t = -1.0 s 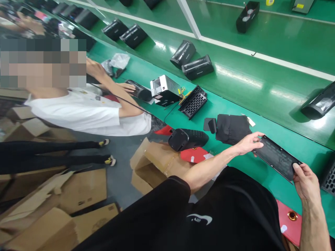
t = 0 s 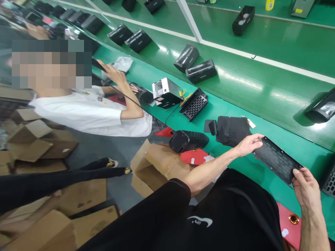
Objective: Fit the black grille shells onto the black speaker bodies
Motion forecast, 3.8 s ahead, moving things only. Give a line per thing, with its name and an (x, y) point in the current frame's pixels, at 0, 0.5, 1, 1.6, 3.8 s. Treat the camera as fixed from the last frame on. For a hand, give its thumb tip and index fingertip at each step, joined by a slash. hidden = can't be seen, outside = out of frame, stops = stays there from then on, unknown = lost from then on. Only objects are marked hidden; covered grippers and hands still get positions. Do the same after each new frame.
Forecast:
black perforated grille shell: (277, 160) (277, 160) (277, 160) (277, 156) (258, 122)
black mesh cloth: (277, 161) (276, 161) (276, 161) (276, 156) (258, 122)
black speaker body: (323, 107) (323, 107) (323, 107) (323, 107) (316, 100)
left hand: (264, 145)/(265, 138) (264, 143)/(265, 138) (264, 146)/(266, 138) (264, 142)/(266, 135) (244, 113)/(266, 116)

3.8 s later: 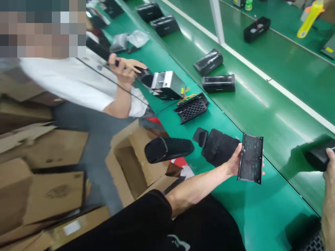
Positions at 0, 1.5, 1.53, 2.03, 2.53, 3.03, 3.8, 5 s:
black perforated grille shell: (251, 158) (277, 164) (276, 164) (272, 190) (301, 223) (271, 212) (262, 204) hidden
black speaker body: (321, 155) (285, 169) (285, 169) (286, 194) (312, 210) (279, 205) (258, 206) hidden
left hand: (240, 143)/(262, 154) (268, 170)/(266, 153) (268, 170)/(265, 153) (255, 193)/(277, 162) (261, 196)/(274, 186) (250, 217)/(265, 177) (256, 189)/(257, 176) (207, 140)/(207, 141)
right hand: (327, 150)/outside (256, 199)/(299, 197) (258, 198)/(300, 200) (272, 237)/(309, 223) (263, 230)/(309, 217) (270, 248)/(314, 227) (275, 235)/(276, 222) (245, 179)/(254, 172)

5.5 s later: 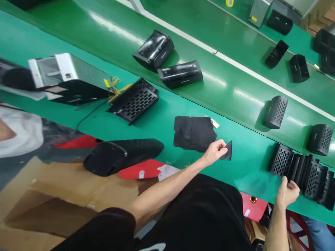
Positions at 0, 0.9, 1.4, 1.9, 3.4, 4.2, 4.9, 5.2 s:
black mesh cloth: (227, 151) (226, 157) (234, 164) (245, 154) (247, 176) (259, 177) (247, 174) (246, 173)
black perforated grille shell: (281, 160) (281, 160) (281, 160) (247, 148) (247, 172) (261, 177) (246, 171) (246, 170)
left hand: (228, 150)/(222, 150) (226, 149)/(227, 156) (227, 153)/(225, 150) (241, 144)/(246, 139) (234, 164)/(231, 153) (246, 169)/(240, 154) (234, 163)/(232, 149) (233, 160)/(231, 147)
right hand: (282, 174)/(285, 179) (243, 153)/(237, 150) (247, 166)/(252, 158) (251, 159)/(257, 158) (261, 176)/(263, 172) (272, 178)/(270, 171) (262, 177)/(262, 173) (261, 176)/(262, 172)

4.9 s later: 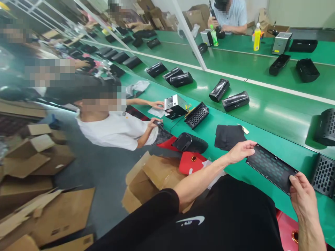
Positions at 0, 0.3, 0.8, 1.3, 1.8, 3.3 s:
right hand: (290, 175)/(294, 176) (289, 173)/(294, 175) (289, 171)/(294, 172) (289, 170)/(294, 170) (287, 170)/(292, 166) (287, 173)/(292, 177)

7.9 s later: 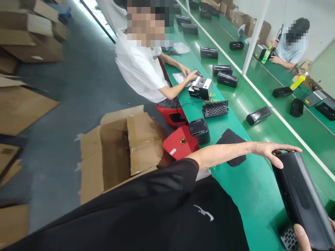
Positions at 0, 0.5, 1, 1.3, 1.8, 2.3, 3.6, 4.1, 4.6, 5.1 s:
black perforated grille shell: (285, 199) (284, 195) (278, 194) (271, 200) (276, 207) (259, 202) (301, 167) (310, 176) stops
black speaker body: (304, 201) (299, 189) (291, 190) (280, 193) (285, 200) (266, 194) (298, 166) (306, 175) stops
black perforated grille shell: (289, 238) (289, 238) (289, 238) (289, 238) (289, 238) (289, 238) (289, 238) (310, 220) (305, 216) (255, 187)
left hand: (283, 171)/(304, 154) (285, 171)/(293, 152) unknown

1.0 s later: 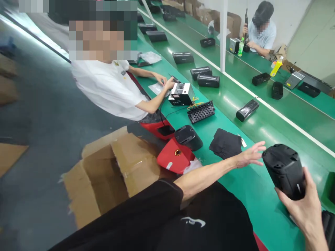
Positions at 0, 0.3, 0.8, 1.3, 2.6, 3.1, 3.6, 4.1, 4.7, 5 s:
black perforated grille shell: (274, 178) (268, 185) (273, 191) (260, 189) (295, 146) (304, 152) (304, 152) (304, 152) hidden hidden
black speaker body: (285, 171) (274, 176) (280, 182) (265, 181) (291, 146) (300, 152) (300, 152) (300, 152) hidden hidden
black perforated grille shell: (309, 202) (309, 202) (309, 202) (309, 202) (309, 202) (306, 200) (301, 193) (254, 177) (242, 187) (242, 187)
black perforated grille shell: hidden hidden hidden hidden hidden hidden (309, 207) (309, 207) (270, 164) (266, 166)
right hand: (275, 186)/(299, 167) (273, 193)/(291, 171) (282, 203)/(300, 190) (276, 193)/(279, 187) (290, 159)/(287, 159) (292, 209)/(294, 213) (289, 205)/(289, 206) (265, 184)/(265, 185) (259, 160)/(260, 164) (217, 150)/(217, 150)

